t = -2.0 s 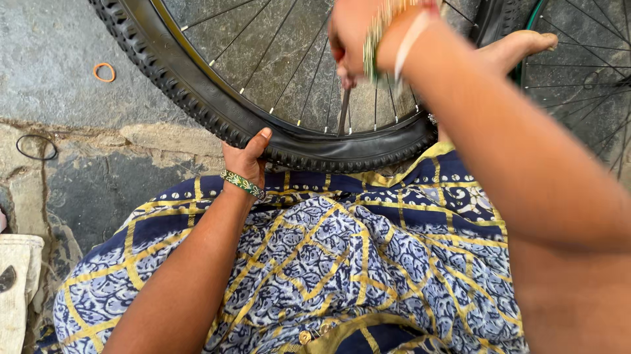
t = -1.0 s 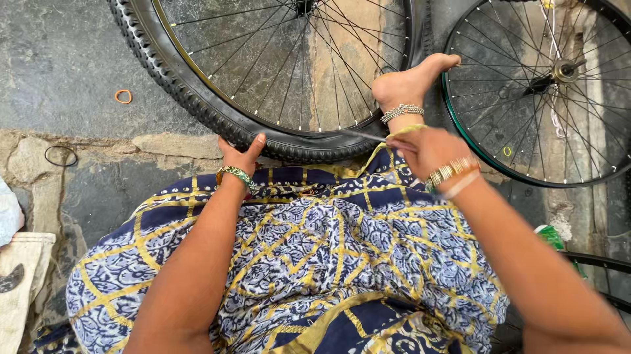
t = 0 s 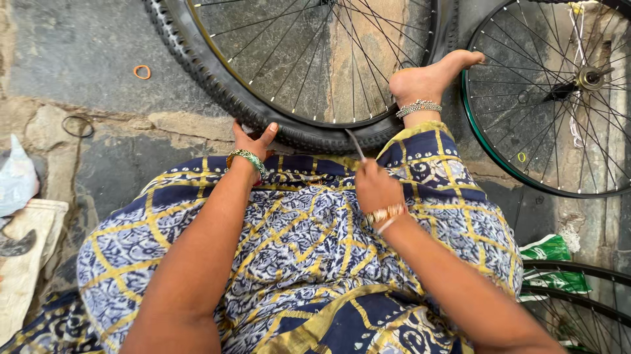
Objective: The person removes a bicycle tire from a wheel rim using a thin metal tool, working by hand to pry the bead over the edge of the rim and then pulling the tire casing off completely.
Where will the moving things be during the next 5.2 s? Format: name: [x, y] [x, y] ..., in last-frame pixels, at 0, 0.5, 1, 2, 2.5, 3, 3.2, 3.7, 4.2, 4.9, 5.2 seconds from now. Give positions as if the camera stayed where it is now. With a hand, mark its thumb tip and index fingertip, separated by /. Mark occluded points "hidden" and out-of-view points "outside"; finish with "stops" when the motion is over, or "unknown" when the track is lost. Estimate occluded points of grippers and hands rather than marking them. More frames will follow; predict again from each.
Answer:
bicycle wheel with knobby black tire: [315, 39] [309, 14] outside outside outside [287, 16] [280, 29] [293, 40] stops
thin metal tire lever: [359, 151] [382, 208] [380, 249] [416, 248] [531, 263] [474, 179] hidden hidden hidden hidden hidden
left hand: [276, 127]/[236, 118] [295, 138]/[272, 140] [292, 114]/[266, 135] [280, 49]/outside [301, 108]/[311, 92] [258, 164]/[258, 104] [310, 185]/[315, 130] [253, 149]/[260, 112] [258, 174]/[250, 135] [260, 172]/[250, 137] [262, 167]/[251, 137]
right hand: [366, 178]/[365, 166] [402, 244]/[406, 218] [411, 285]/[408, 258] [445, 280]/[434, 253] [536, 279]/[534, 254] [485, 201]/[484, 192] [468, 204]/[467, 195] [301, 133]/[295, 131] [280, 142]/[284, 144] stops

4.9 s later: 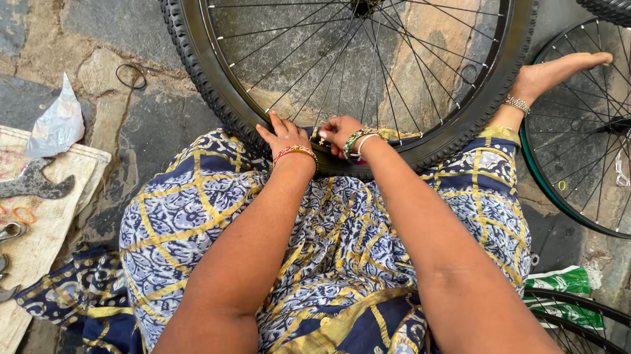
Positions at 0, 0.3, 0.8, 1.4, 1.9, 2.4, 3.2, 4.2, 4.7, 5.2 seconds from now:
bicycle wheel with knobby black tire: [355, 39] [356, 35] [356, 23] [356, 27] [355, 24] [356, 24] [363, 19] outside outside outside
left hand: [297, 164]/[295, 127] [300, 159]/[295, 127] [300, 164]/[296, 128] [299, 156]/[298, 125] [298, 156]/[296, 125] [297, 158]/[299, 128] [193, 78]/[223, 74] outside unknown
right hand: [318, 134]/[324, 136] [318, 138]/[329, 138] [318, 139]/[328, 137] [315, 139]/[326, 137] [320, 132]/[325, 137] [323, 136]/[327, 137] [348, 195]/[357, 159] outside outside outside

